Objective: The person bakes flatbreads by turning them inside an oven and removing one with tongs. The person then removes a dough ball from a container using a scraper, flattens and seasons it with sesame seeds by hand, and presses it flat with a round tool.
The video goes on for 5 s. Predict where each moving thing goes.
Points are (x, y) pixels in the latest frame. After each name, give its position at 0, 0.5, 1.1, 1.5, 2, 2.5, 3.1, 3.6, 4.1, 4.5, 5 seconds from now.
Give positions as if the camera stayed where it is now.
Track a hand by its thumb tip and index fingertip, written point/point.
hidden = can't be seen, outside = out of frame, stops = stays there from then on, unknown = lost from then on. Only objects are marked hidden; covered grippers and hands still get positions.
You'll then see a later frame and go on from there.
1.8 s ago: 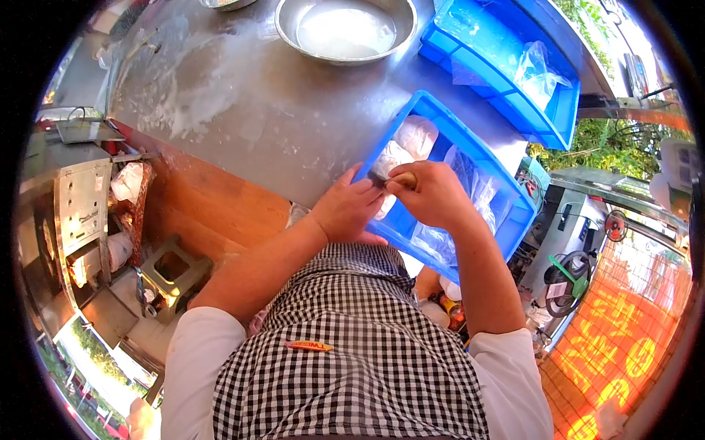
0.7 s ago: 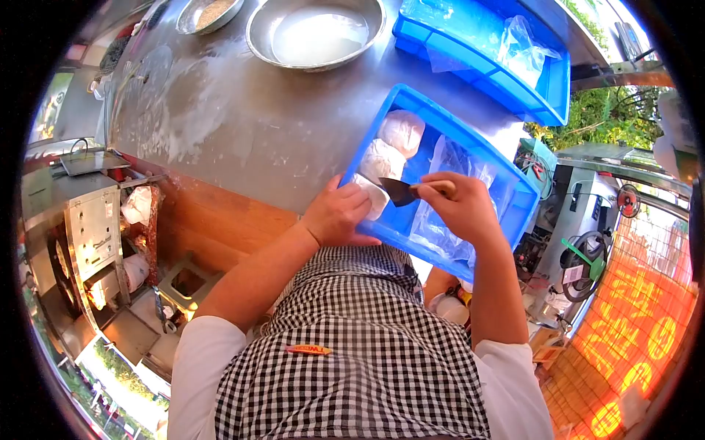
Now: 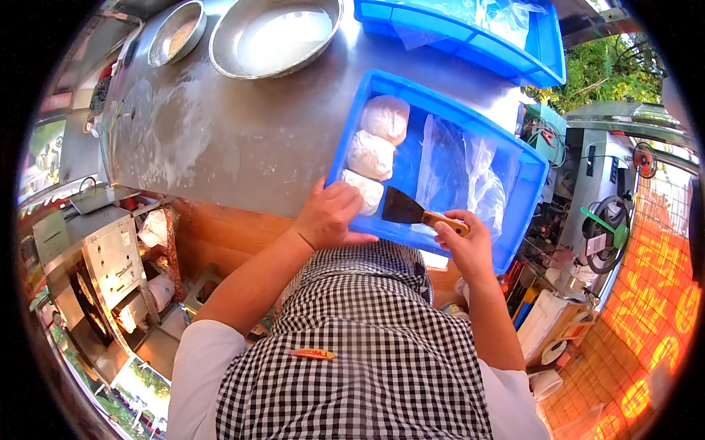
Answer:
metal scraper with wooden handle: (422, 216) (389, 206) (422, 208) (406, 183) (303, 102) (242, 40) (300, 4) (293, 24) (321, 30) (320, 17) (230, 51)
white dough ball: (365, 192) (360, 191) (394, 192) (372, 160) (260, 87) (207, 41) (266, 40) (271, 50) (281, 51) (228, 42) (174, 109)
left hand: (371, 239)/(358, 202) (372, 239)/(357, 202) (352, 213)/(348, 187) (351, 159)/(334, 114) (277, 93)/(280, 75) (230, 40)/(242, 32) (270, 33)/(272, 37) (274, 35)/(270, 35) (291, 59)/(291, 49) (232, 36)/(245, 26) (172, 108)/(167, 96)
right hand: (438, 222)/(441, 217) (401, 217)/(402, 213) (445, 224)/(439, 215) (431, 201)/(425, 193) (302, 95)/(312, 99) (225, 29)/(241, 31) outside (294, 8)/(307, 18) (326, 17)/(333, 26) (326, 10)/(333, 16) (217, 49)/(232, 47)

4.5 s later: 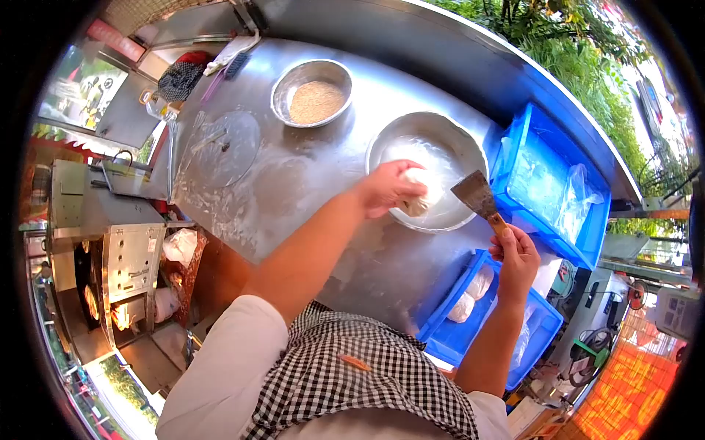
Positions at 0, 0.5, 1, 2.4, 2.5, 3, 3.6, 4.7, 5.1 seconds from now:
metal scraper with wooden handle: (488, 210) (419, 203) (371, 202) (362, 208) stops
white dough ball: (415, 191) (296, 187) (291, 190) (293, 189) (294, 189) (290, 186) (283, 182) (289, 186) (288, 187)
left hand: (425, 191)/(426, 175) (293, 185)/(289, 164) (310, 189)/(307, 160) (306, 214)/(310, 181) (305, 213)/(311, 181) (260, 182)/(260, 160) stops
right hand: (507, 228)/(503, 225) (426, 215)/(429, 212) (370, 212)/(376, 208) (347, 215)/(364, 202) (328, 204)/(343, 189) (266, 195)/(279, 169) (289, 166)/(286, 173) (296, 172)/(291, 179) (304, 164)/(295, 170)

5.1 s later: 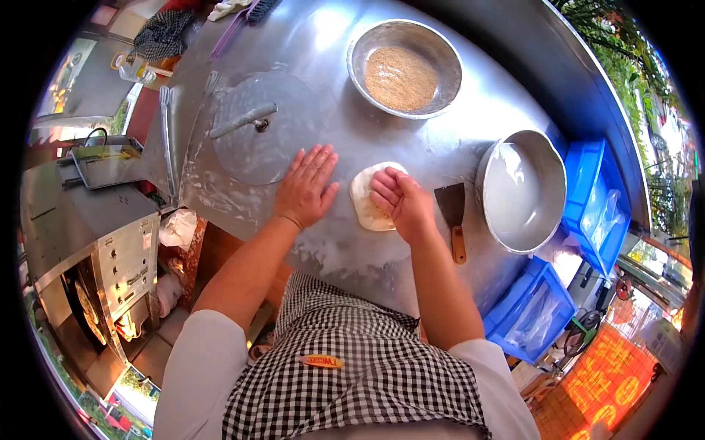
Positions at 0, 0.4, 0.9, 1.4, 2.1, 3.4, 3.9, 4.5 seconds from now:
left hand: (335, 186)/(335, 157) (388, 195)/(390, 163) (405, 212)/(411, 171) (411, 239)/(418, 200) (388, 244)/(392, 202) (396, 240)/(407, 202) (362, 255)/(370, 217) (329, 244)/(328, 214)
right hand: (406, 171)/(384, 171) (436, 195)/(412, 196) (462, 239)/(441, 237) (460, 240)/(440, 240) (454, 236)/(435, 235) (452, 222)/(435, 221) (424, 190)/(403, 189) (515, 187)/(514, 183)

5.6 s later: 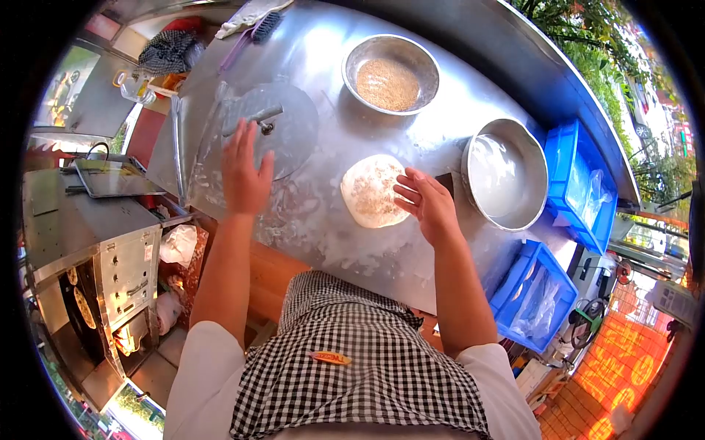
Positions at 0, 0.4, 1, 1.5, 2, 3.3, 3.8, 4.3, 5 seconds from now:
round metal press with bar handle: (268, 130) (271, 130) (374, 192) (377, 192) (373, 193) (376, 188) stops
left hand: (268, 151)/(254, 123) (263, 123)/(262, 109) (377, 189)/(384, 178) (369, 200)/(368, 160) (379, 192)/(376, 153) (380, 192)/(382, 154) (383, 203)/(387, 164) (384, 189)/(381, 145) (385, 187)/(382, 145)
right hand: (417, 172)/(407, 171) (440, 204)/(445, 196) (441, 213)/(455, 199) (420, 206)/(431, 183) (386, 183)/(397, 157) (390, 180)/(402, 156) stops

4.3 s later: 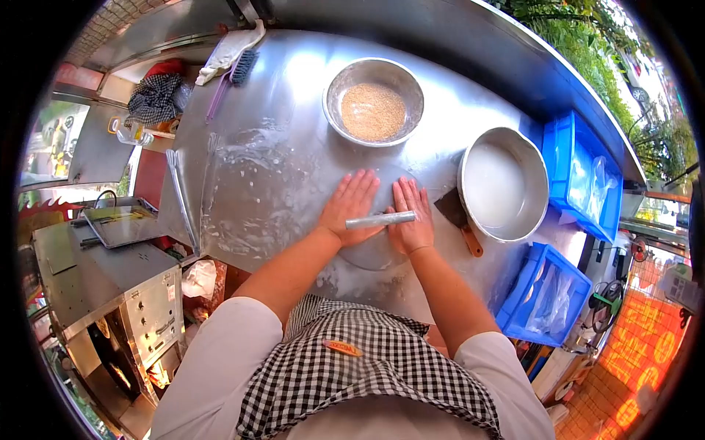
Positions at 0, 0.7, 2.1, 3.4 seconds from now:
left hand: (383, 222)/(374, 179) (383, 219)/(375, 178) (382, 235)/(382, 194) (385, 224)/(382, 217)
right hand: (390, 210)/(396, 183) (390, 209)/(401, 182) (394, 207)/(401, 183) (419, 233)/(435, 213)

